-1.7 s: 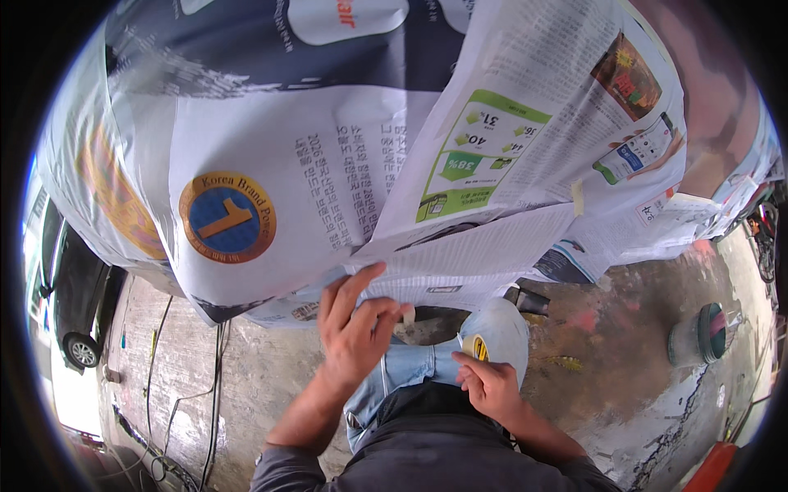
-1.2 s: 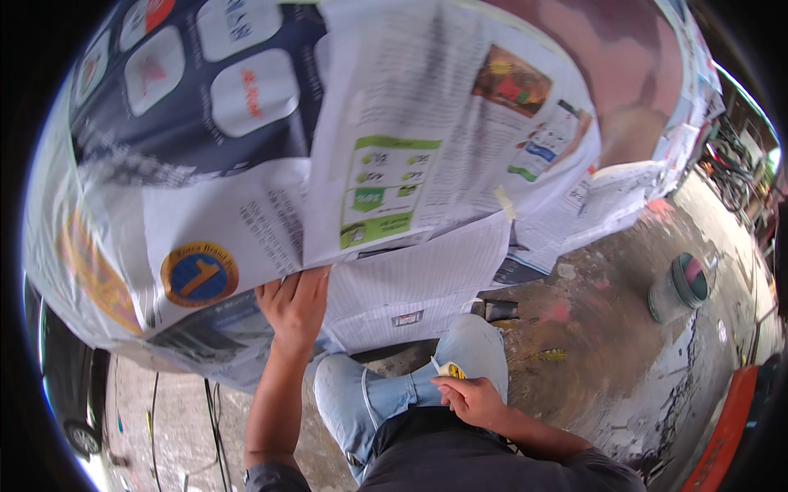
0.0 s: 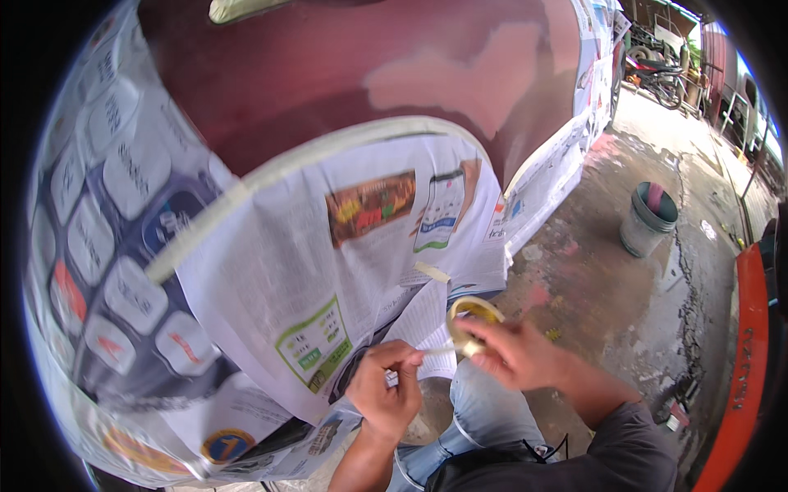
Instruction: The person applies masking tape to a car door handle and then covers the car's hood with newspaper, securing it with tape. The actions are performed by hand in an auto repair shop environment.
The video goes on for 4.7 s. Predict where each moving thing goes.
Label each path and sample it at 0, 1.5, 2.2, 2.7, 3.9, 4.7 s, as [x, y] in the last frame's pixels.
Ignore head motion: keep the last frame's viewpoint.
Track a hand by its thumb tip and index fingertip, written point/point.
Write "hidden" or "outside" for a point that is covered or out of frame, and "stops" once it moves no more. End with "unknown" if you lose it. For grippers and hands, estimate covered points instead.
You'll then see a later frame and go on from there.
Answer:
roll of masking tape: [474, 325] hidden [547, 181] hidden hidden hidden
left hand: [415, 349]/[408, 352] [301, 215]/[287, 241] [405, 263]/[405, 236] [435, 268]/[429, 224] [459, 258]/[464, 197] [400, 327]/[372, 249]
right hand: [477, 357]/[461, 324] [449, 177]/[465, 191] [534, 195]/[525, 195] [479, 212]/[475, 221] [613, 376]/[605, 385] [612, 352]/[601, 328]

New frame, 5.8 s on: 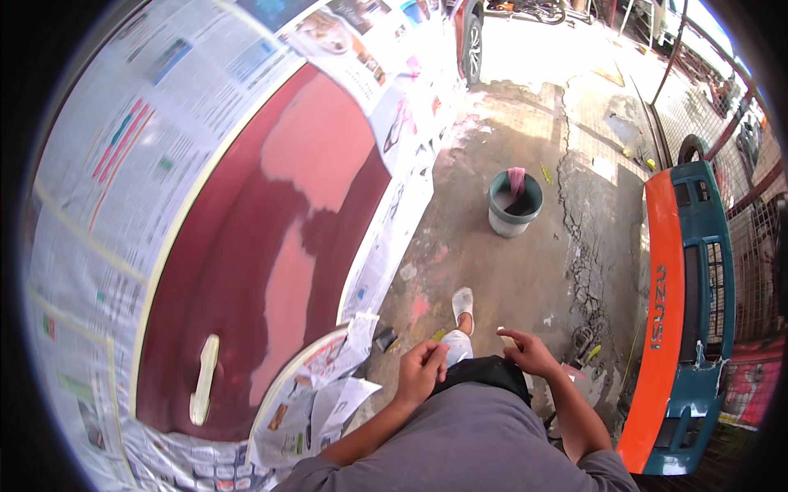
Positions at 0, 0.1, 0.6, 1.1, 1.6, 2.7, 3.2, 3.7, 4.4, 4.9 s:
roll of masking tape: hidden [522, 294] [545, 71] [626, 152] [604, 74] [574, 45] outside outside outside outside
left hand: [446, 348]/[450, 350] [443, 308]/[446, 316] [483, 221]/[480, 222] [486, 239]/[483, 241] [524, 214]/[518, 219] outside outside outside outside outside
right hand: [507, 353]/[499, 329] [511, 316]/[501, 291] [519, 70]/[506, 45] [622, 151]/[617, 146] [613, 82]/[599, 66] [567, 48]/[563, 44] [497, 3]/outside outside outside outside

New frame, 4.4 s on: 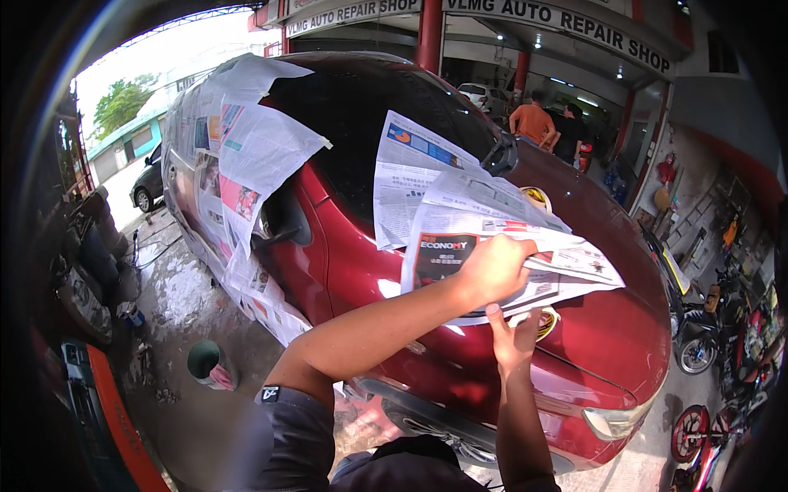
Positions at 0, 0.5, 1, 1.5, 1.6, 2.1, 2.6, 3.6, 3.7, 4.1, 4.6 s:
roll of masking tape: [539, 323] [717, 173] [675, 231] [578, 318] [579, 333] [591, 341] [490, 277] [389, 180] [385, 179] [381, 165] [421, 177]
newspaper sheet with large blue ad: [505, 261] [524, 119] [365, 90] [386, 157] [379, 150] [384, 156] [437, 92] [326, 99] [322, 98] [310, 131] [317, 126]
left hand: [518, 266]/[529, 254] [432, 14]/[436, 2] [242, 55]/[247, 39] [270, 125]/[290, 117] [267, 126]/[286, 120] [260, 104]/[269, 105] [244, 90]/[255, 82] [212, 55]/[218, 52] [214, 53]/[218, 52] [314, 108]/[321, 89] [296, 112]/[297, 96]
right hand: [488, 305]/[526, 284] [672, 154]/[666, 118] [599, 233]/[595, 208] [531, 302]/[533, 273] [536, 289]/[550, 273] [560, 326]/[567, 297] [434, 290]/[505, 227] [359, 204]/[360, 189] [354, 204]/[355, 187] [356, 205]/[339, 178] [389, 196]/[400, 168]

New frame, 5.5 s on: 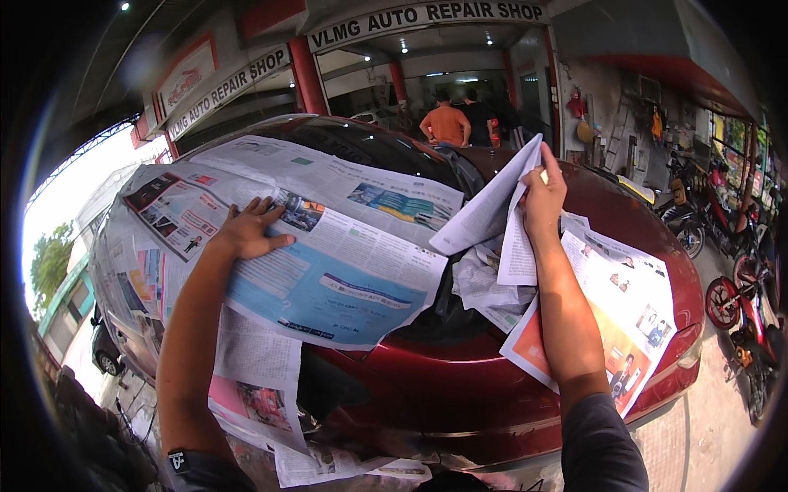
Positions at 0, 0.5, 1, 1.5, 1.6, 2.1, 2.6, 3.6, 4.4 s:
roll of masking tape: [458, 223] [462, 209] [455, 190] [493, 232] [492, 236] [494, 223] [488, 249] [446, 318] [450, 268]
newspaper sheet with large blue ad: [308, 234] [308, 241] [308, 250] [299, 242] [299, 242] [299, 242] [299, 242] [283, 262] [307, 237]
stack of newspapers: [502, 234] [497, 240] [517, 246] stops
right hand: [527, 175]/[537, 148] [428, 249]/[422, 228] [429, 235]/[413, 178] [494, 257]/[496, 206] [496, 260]/[500, 207] [500, 239]/[488, 227] [476, 258]/[476, 234] [455, 377]/[434, 349] [451, 300]/[444, 252]

